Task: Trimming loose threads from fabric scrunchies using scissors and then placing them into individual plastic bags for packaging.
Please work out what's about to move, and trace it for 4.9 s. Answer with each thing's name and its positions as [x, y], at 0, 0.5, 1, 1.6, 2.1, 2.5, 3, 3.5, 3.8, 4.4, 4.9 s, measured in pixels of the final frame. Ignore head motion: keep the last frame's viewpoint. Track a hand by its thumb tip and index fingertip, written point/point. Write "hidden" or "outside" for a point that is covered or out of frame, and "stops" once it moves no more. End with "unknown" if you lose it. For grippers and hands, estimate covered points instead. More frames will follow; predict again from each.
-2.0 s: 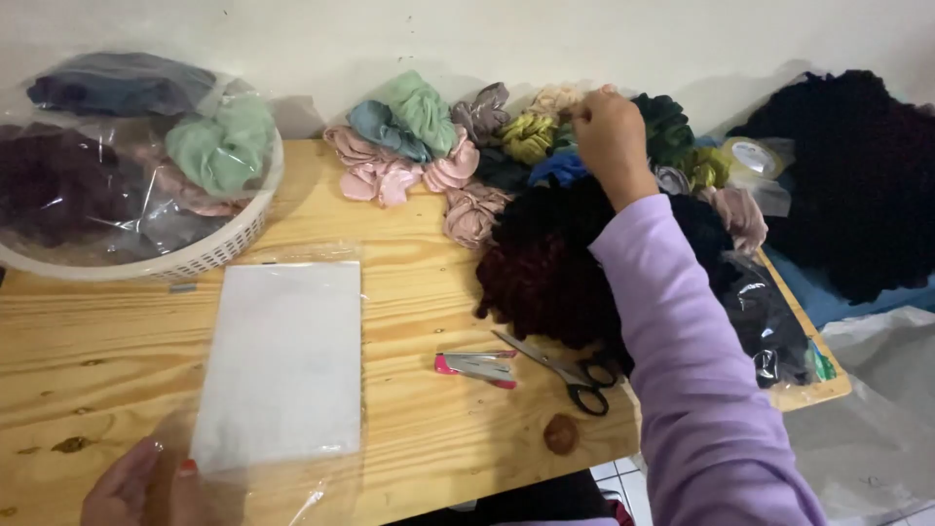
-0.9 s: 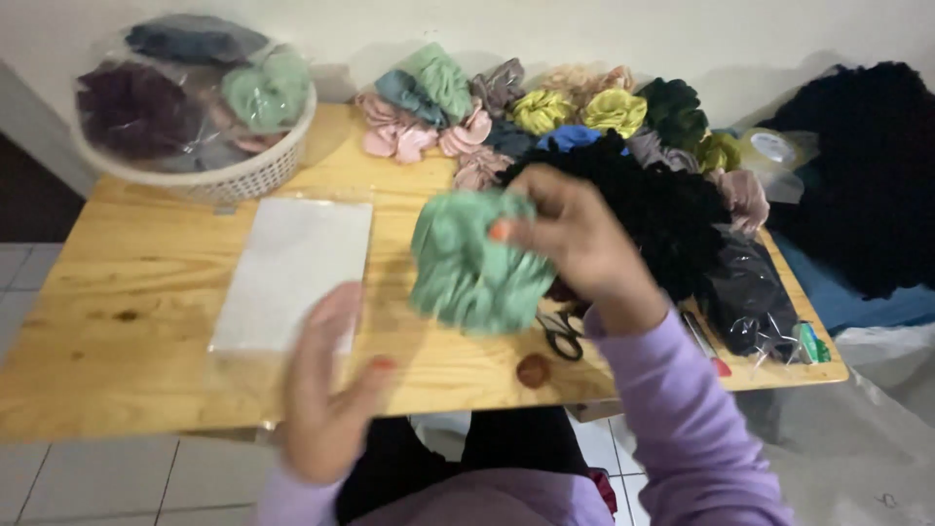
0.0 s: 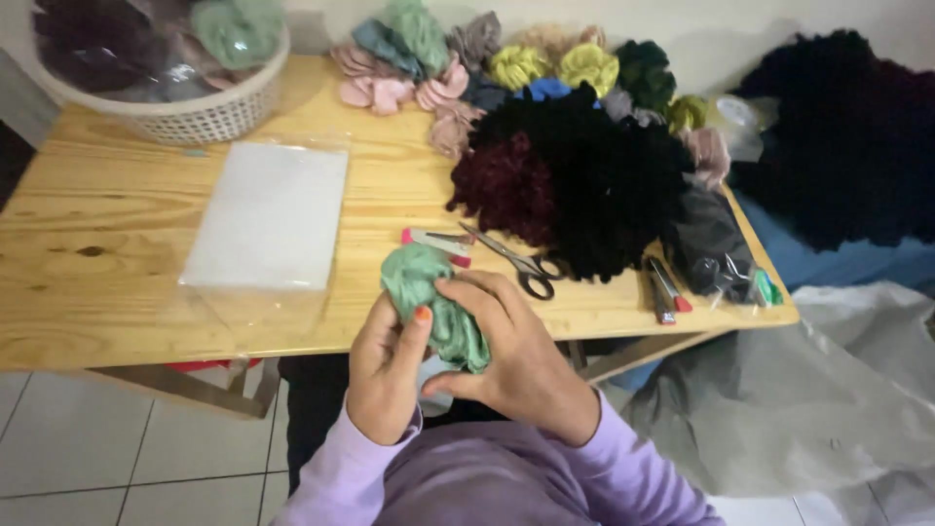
mint green satin scrunchie: [435, 304] [450, 319] [399, 316] [327, 302] [348, 303] [403, 307] [410, 327] [419, 330] [428, 356] [394, 316] [376, 315]
black-handled scissors: [517, 262] [517, 262] [517, 262] [526, 258] [530, 258] [522, 243] [444, 258] [478, 248] [456, 268] [450, 341] [428, 344]
left hand: [423, 312]/[436, 293] [405, 319]/[410, 329] [395, 326]/[388, 306] [309, 297]/[275, 265] [335, 300]/[296, 253] [396, 316]/[368, 275] [405, 324]/[402, 318] [382, 321]/[385, 304] [434, 346]/[405, 312] [366, 310]/[344, 326] [327, 311]/[356, 305]
right hand: [425, 397]/[443, 283] [481, 301]/[484, 314] [506, 261]/[501, 256] [549, 281]/[536, 249] [554, 284]/[536, 262] [516, 294]/[505, 245] [430, 310]/[453, 248] [444, 318]/[465, 266] [430, 338]/[446, 282] [435, 369]/[456, 313] [433, 411]/[425, 342]

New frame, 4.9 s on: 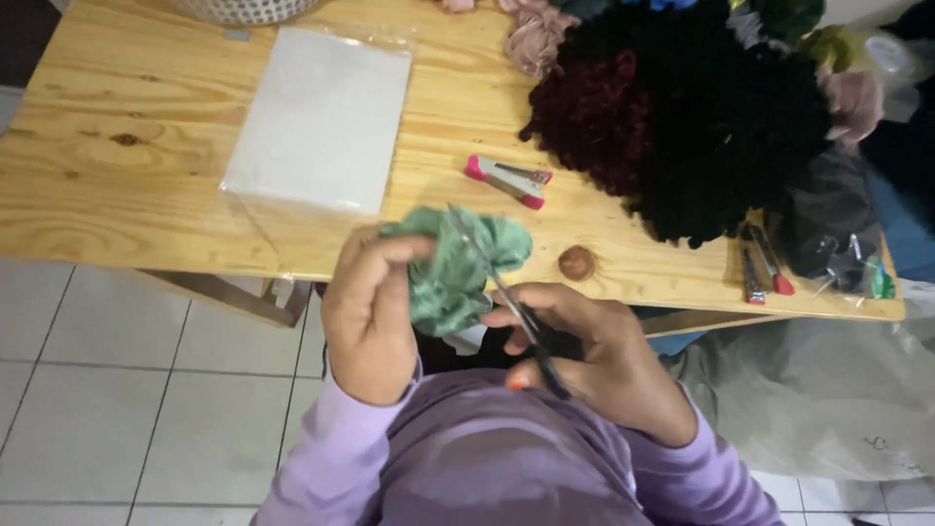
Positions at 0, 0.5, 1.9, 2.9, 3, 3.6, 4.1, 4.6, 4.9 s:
mint green satin scrunchie: [453, 266] [417, 263] [523, 308] [496, 275] [506, 248] [502, 120] [488, 129] [486, 154] [492, 144]
black-handled scissors: [514, 310] [529, 376] [579, 210] [606, 353] [612, 319] [589, 178] [592, 163] [541, 90] [554, 55]
left hand: [398, 255]/[429, 251] [442, 285]/[379, 265] [514, 327]/[542, 316] [487, 296]/[511, 269] [488, 263]/[529, 233] [494, 135]/[526, 96] [495, 122]/[505, 100] [475, 122]/[475, 127] [474, 126]/[477, 140]
right hand: [503, 382]/[500, 302] [550, 459]/[514, 382] [546, 270]/[557, 220] [631, 397]/[583, 351] [630, 342]/[586, 329] [596, 235]/[571, 195] [586, 210]/[575, 164] [507, 120]/[537, 58] [521, 104]/[540, 48]

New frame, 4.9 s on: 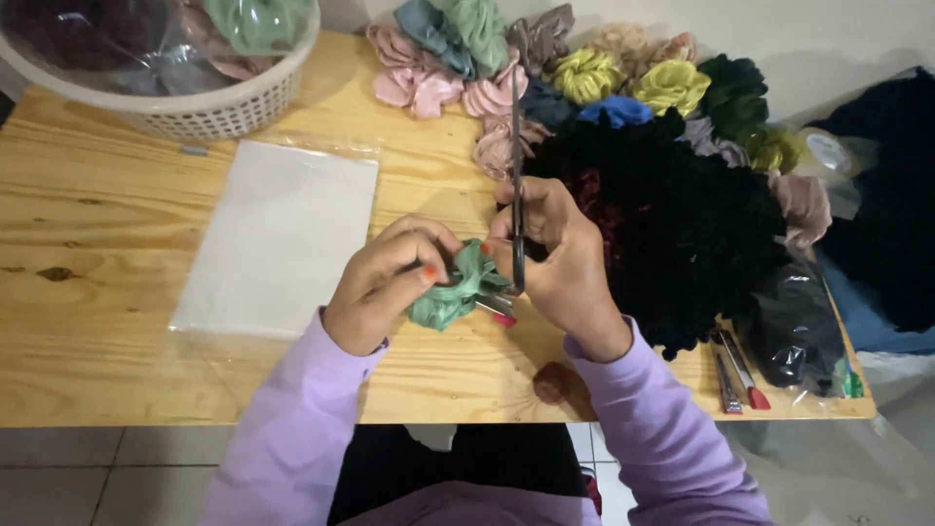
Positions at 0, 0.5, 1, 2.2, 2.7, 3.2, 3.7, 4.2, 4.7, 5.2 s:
mint green satin scrunchie: [457, 285] [442, 266] [406, 235] [406, 232] [399, 240] [398, 242] [401, 235] [396, 238] [418, 256] [419, 241]
black-handled scissors: [517, 197] [523, 190] [490, 276] [487, 287] [488, 286] [487, 287] [487, 285] [501, 289] [458, 169] [479, 178]
left hand: [438, 271]/[441, 281] [410, 243]/[442, 237] [384, 219]/[381, 207] [385, 222]/[396, 200] [378, 223]/[392, 194] [380, 224]/[391, 192] [374, 221]/[390, 191] [378, 226]/[375, 179] [403, 250]/[392, 266] [397, 235]/[387, 240]
right hand: [486, 243]/[503, 191] [481, 237]/[510, 175] [503, 326]/[480, 294] [506, 334]/[484, 305] [504, 332]/[482, 306] [502, 330]/[482, 306] [502, 330]/[483, 304] [509, 351]/[473, 293] [439, 228]/[445, 171] [458, 226]/[468, 170]

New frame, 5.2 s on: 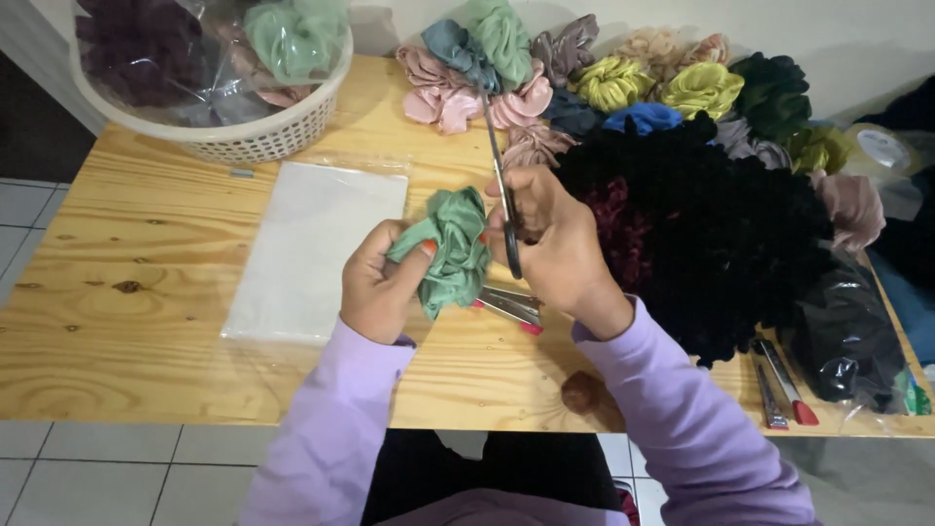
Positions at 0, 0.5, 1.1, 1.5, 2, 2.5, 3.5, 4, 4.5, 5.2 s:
mint green satin scrunchie: [446, 251] [449, 257] [466, 243] [455, 243] [461, 246] [456, 242] [459, 258] [468, 254] [445, 248] [453, 264]
black-handled scissors: [503, 190] [490, 197] [518, 181] [491, 198] [526, 176] [533, 177] [520, 181] [524, 182] [473, 207] [509, 192]
left hand: [425, 246]/[416, 251] [440, 261]/[440, 265] [457, 271]/[463, 285] [465, 267]/[435, 267] [461, 271]/[432, 253] [436, 262]/[443, 255] [432, 247]/[426, 254] [443, 258]/[444, 264] [432, 244]/[415, 255] [439, 252]/[427, 249]
right hand: [482, 237]/[491, 183] [463, 243]/[481, 189] [477, 222]/[498, 174] [459, 252]/[479, 204] [483, 227]/[505, 182] [486, 223]/[503, 175] [491, 220]/[506, 175] [497, 221]/[511, 173] [454, 273]/[480, 210] [490, 234]/[495, 185]

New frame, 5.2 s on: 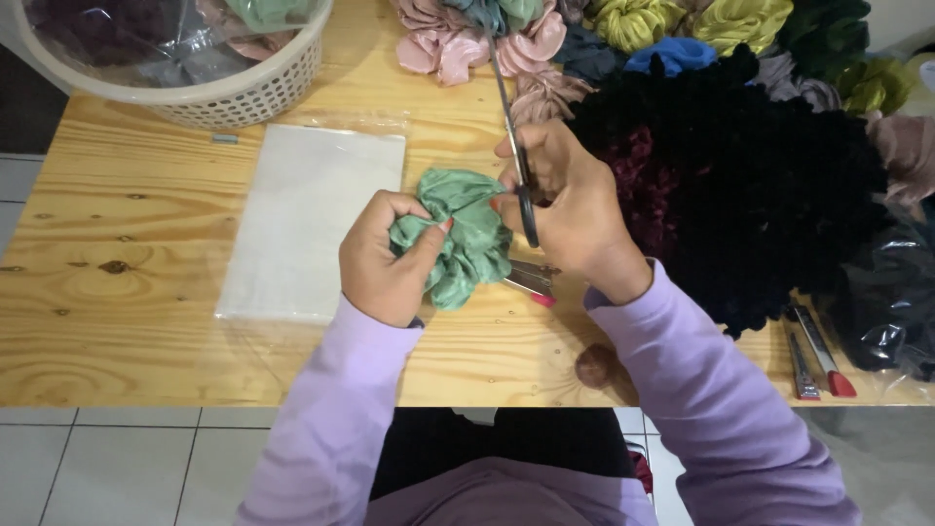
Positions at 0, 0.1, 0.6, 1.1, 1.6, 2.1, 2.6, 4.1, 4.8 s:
mint green satin scrunchie: [456, 237] [457, 240] [458, 233] [447, 206] [452, 229] [442, 233] [444, 201] [467, 219] [402, 177]
black-handled scissors: [516, 153] [513, 149] [526, 146] [522, 265] [539, 289] [546, 285] [512, 152] [528, 156] [487, 240]
left hand: [440, 224]/[427, 221] [430, 217]/[417, 212] [412, 215]/[433, 193] [421, 207]/[427, 169] [429, 220]/[439, 169] [414, 223]/[432, 197] [430, 169]/[419, 171] [449, 206]/[447, 212] [363, 168]/[358, 175]
right hand: [496, 201]/[501, 145] [499, 201]/[503, 144] [499, 196]/[513, 142] [525, 323]/[512, 284] [544, 354]/[527, 309] [554, 370]/[525, 291] [486, 206]/[496, 160] [501, 207]/[508, 156] [485, 297]/[467, 249]

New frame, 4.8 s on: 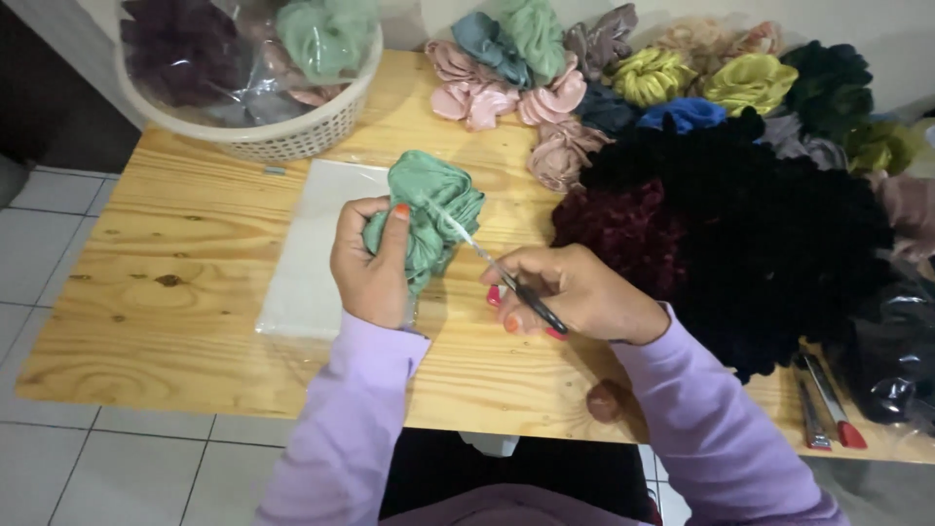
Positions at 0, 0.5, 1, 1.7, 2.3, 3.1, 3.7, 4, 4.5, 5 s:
mint green satin scrunchie: [431, 215] [426, 217] [426, 217] [502, 265] [487, 281] [513, 261] [454, 231] [469, 228] [452, 227] [442, 226]
black-handled scissors: [505, 276] [502, 284] [502, 279] [571, 202] [530, 231] [558, 214] [541, 222] [531, 223] [528, 241] [535, 290]
left hand: [397, 206]/[392, 211] [400, 204]/[393, 209] [393, 202]/[388, 209] [494, 271]/[485, 244] [489, 279]/[488, 256] [490, 275]/[483, 288] [440, 260]/[432, 235] [451, 257]/[449, 219] [451, 242]/[443, 213] [443, 252]/[435, 189]
right hand: [501, 328]/[486, 283] [505, 335]/[491, 303] [510, 339]/[496, 304] [532, 244]/[550, 192] [500, 279]/[511, 229] [524, 243]/[544, 200] [508, 270]/[519, 214] [507, 288]/[506, 221] [523, 305]/[498, 235] [537, 340]/[513, 298]

